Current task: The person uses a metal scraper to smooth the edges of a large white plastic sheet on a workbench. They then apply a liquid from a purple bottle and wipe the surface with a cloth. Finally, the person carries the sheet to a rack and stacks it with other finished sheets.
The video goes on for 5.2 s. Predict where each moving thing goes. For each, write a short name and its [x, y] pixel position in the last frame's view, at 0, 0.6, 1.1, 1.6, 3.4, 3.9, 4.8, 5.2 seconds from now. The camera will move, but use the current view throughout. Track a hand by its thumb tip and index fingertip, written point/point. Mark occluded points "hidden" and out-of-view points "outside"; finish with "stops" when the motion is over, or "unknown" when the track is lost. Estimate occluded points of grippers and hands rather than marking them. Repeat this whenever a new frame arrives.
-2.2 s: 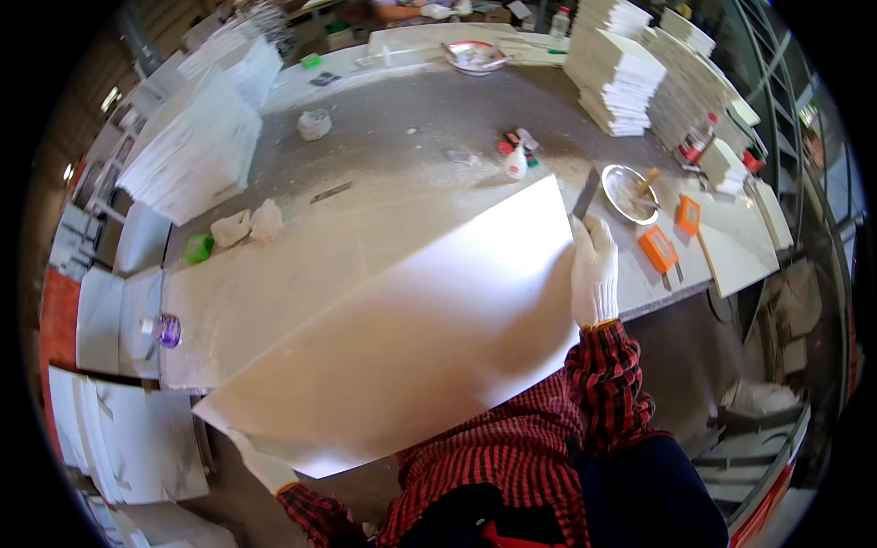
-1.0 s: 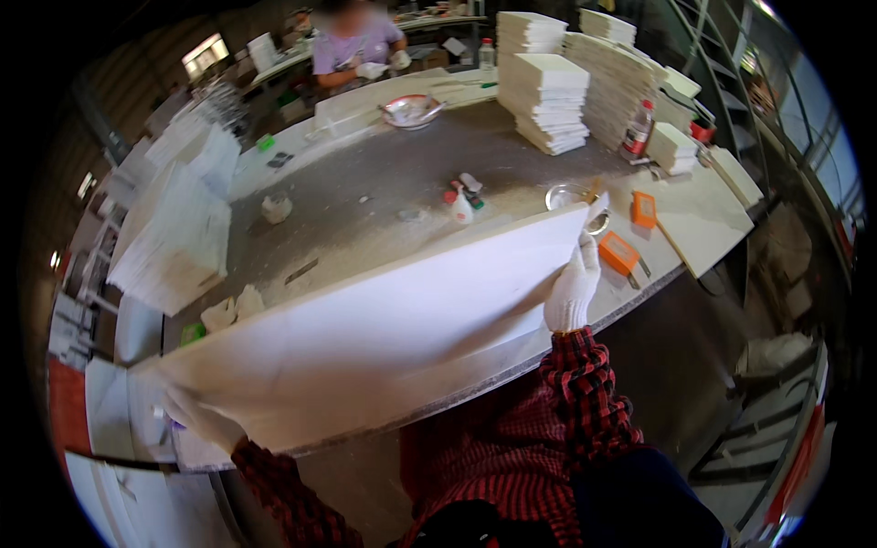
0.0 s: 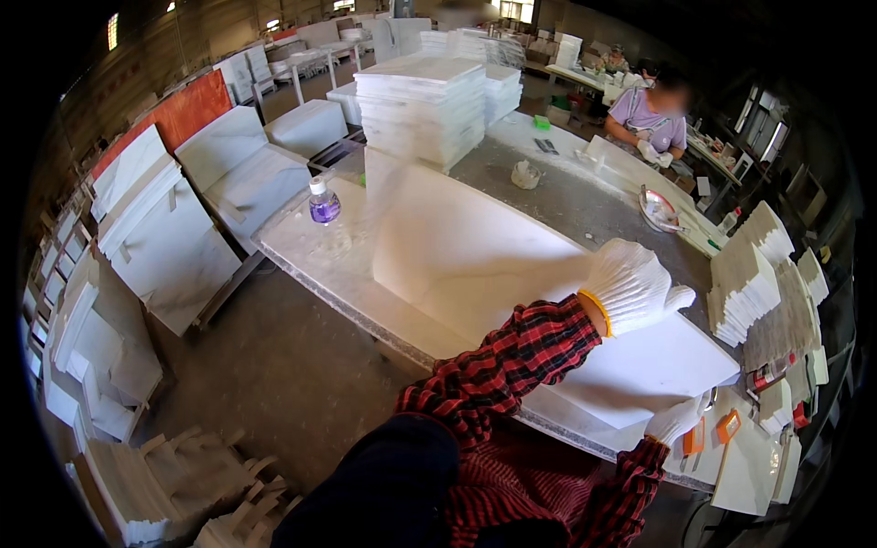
large white rectangular sheet: [528, 301] [648, 324] [634, 358] [632, 358] [646, 353] stops
metal scraper blade: [710, 400] [728, 337] [714, 319] [707, 347] [716, 355] [713, 345] [717, 349] [717, 352]
left hand: [673, 293]/[646, 292] [661, 280]/[654, 277] [659, 269]/[646, 274] [657, 272]/[643, 275] [671, 274]/[650, 275] stops
right hand: [705, 389]/[707, 378] [724, 359]/[716, 349] [731, 316]/[717, 323] [724, 338]/[716, 339] [735, 354]/[727, 358] [735, 342]/[724, 348] [741, 356]/[729, 349] [740, 361]/[729, 354]

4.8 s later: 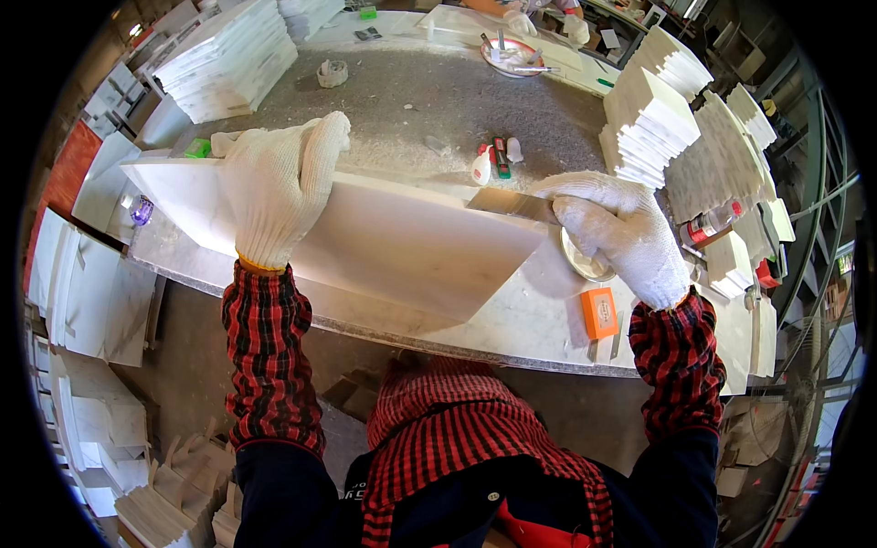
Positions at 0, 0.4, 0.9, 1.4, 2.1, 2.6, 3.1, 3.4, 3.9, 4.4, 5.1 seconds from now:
metal scraper blade: [510, 204] [517, 208] [501, 198] [522, 173] [521, 199] [483, 202] [589, 176] [512, 194] [528, 209] [526, 212] [585, 220]
right hand: [565, 208]/[545, 199] [569, 216]/[549, 207] [552, 210]/[531, 197] [569, 194]/[549, 189] [567, 216]/[546, 206] [537, 217]/[519, 209] [620, 201]/[598, 190] [549, 175]/[533, 178] [552, 185]/[542, 183] [551, 186]/[541, 185] [605, 240]/[588, 241]

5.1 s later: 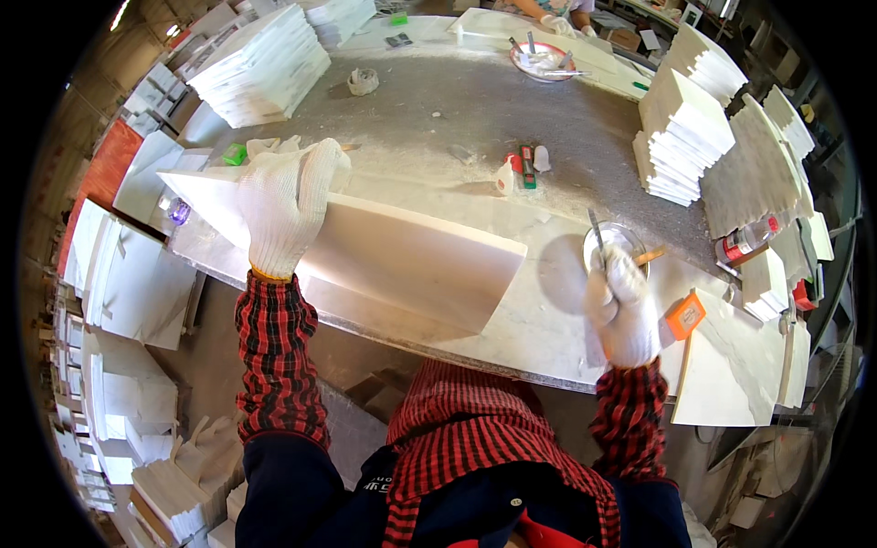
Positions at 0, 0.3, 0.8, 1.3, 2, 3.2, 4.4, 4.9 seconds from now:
large white rectangular sheet: [354, 258] [357, 237] [344, 232] [330, 245] [337, 251] [344, 251] [334, 267] [334, 269]
metal scraper blade: [598, 236] [590, 264] [582, 283] [556, 285] [586, 258] [511, 247] [472, 256] [501, 270]
left hand: [330, 148]/[337, 163] [331, 144]/[340, 153] [346, 176]/[352, 170] [347, 215]/[347, 192] [341, 198]/[340, 190] [312, 169]/[321, 179] [317, 174]/[330, 184] [310, 179]/[322, 186]
right hand: [617, 258]/[600, 258] [581, 287]/[564, 289] [583, 305]/[567, 293] [558, 307]/[544, 298] [605, 290]/[582, 263] [521, 289]/[509, 245] [500, 239]/[485, 230] [527, 252]/[515, 242]

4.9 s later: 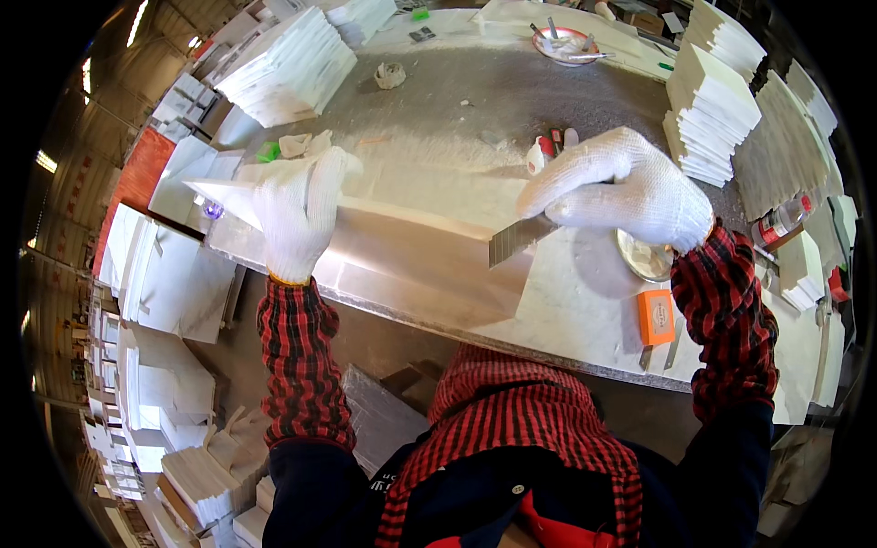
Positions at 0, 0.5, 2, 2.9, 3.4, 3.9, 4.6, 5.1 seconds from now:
large white rectangular sheet: [359, 247] [365, 247] [368, 237] [367, 242] [366, 237] [381, 216] [376, 222] [378, 228]
metal scraper blade: [521, 238] [549, 245] [480, 214] [495, 238] [504, 222] [551, 246] [561, 211] [555, 218]
left hand: [332, 160]/[346, 168] [339, 155]/[351, 165] [346, 143]/[360, 155] [341, 149]/[355, 160] [346, 141]/[358, 154] [355, 129]/[366, 148] [351, 135]/[361, 149] [351, 135]/[363, 150]
right hand: [547, 218]/[535, 209] [577, 217]/[562, 214] [515, 189]/[497, 184] [535, 214]/[520, 205] [544, 206]/[527, 196] [576, 268]/[558, 240] [563, 255]/[557, 217] [561, 259]/[553, 223]

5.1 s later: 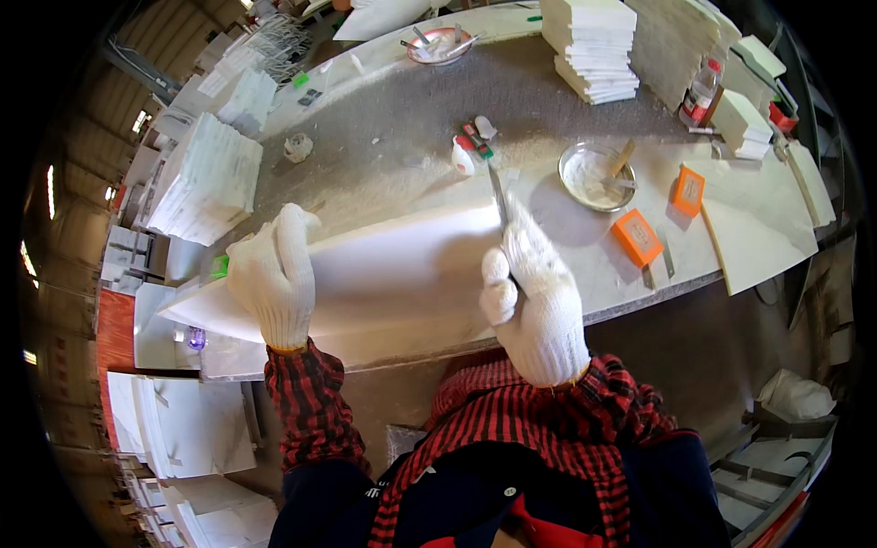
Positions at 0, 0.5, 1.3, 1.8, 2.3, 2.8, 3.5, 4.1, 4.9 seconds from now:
large white rectangular sheet: [349, 285] [351, 278] [348, 276] [345, 280] [347, 287] [347, 290] [346, 291] [344, 291] [363, 260]
metal scraper blade: [499, 197] [497, 207] [478, 184] [477, 184] [449, 201] [494, 208] [539, 196] [577, 189] [551, 180]
left hand: [288, 211]/[304, 222] [285, 215]/[303, 232] [280, 218]/[303, 233] [281, 221]/[303, 235] [285, 229]/[299, 238] [285, 225]/[303, 234] [287, 226]/[300, 230] [285, 219]/[304, 231] [293, 186]/[311, 206]
right hand: [522, 229]/[500, 204] [516, 233]/[491, 211] [506, 217]/[478, 191] [515, 216]/[481, 185] [483, 179]/[453, 178] [514, 175]/[490, 180] [560, 167]/[533, 168] [593, 161]/[567, 161] [570, 175]/[554, 194]

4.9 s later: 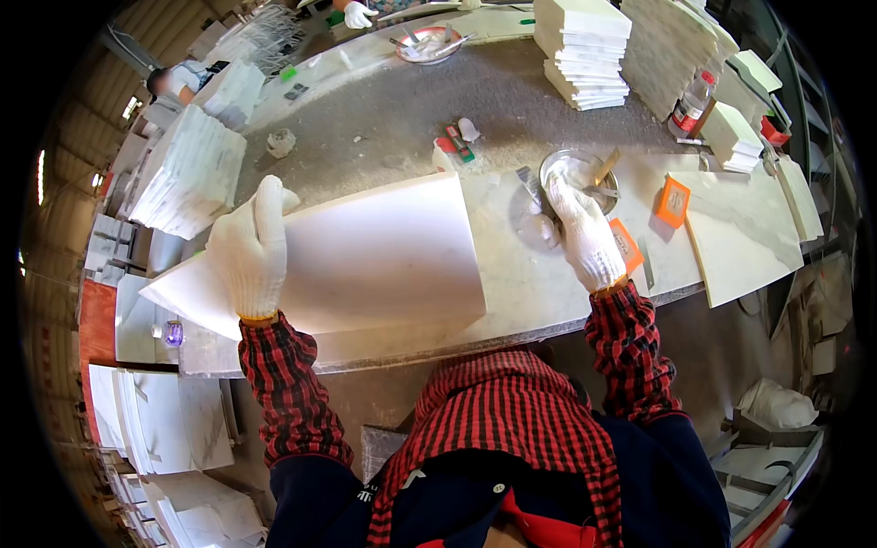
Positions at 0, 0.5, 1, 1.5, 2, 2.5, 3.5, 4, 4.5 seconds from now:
large white rectangular sheet: [336, 263] [338, 265] [327, 274] [311, 274] [299, 281] [269, 282] [384, 313] [397, 323] [393, 323]
metal scraper blade: [530, 188] [525, 206] [574, 205] [585, 197] [596, 190] stops
left hand: [268, 186]/[286, 206] [266, 189]/[283, 209] [263, 196]/[280, 216] [281, 181]/[288, 198] [286, 185]/[287, 197] [150, 294]/[142, 290] [230, 281]/[244, 281] [242, 308]/[255, 314] [243, 315]/[244, 324]
right hand: [550, 183]/[533, 201] [518, 225]/[532, 221] [583, 247]/[582, 198] [546, 202]/[541, 154] [438, 184]/[446, 167] [516, 168]/[498, 172] [522, 251]/[525, 239] [508, 250]/[517, 238] [501, 270]/[538, 240]

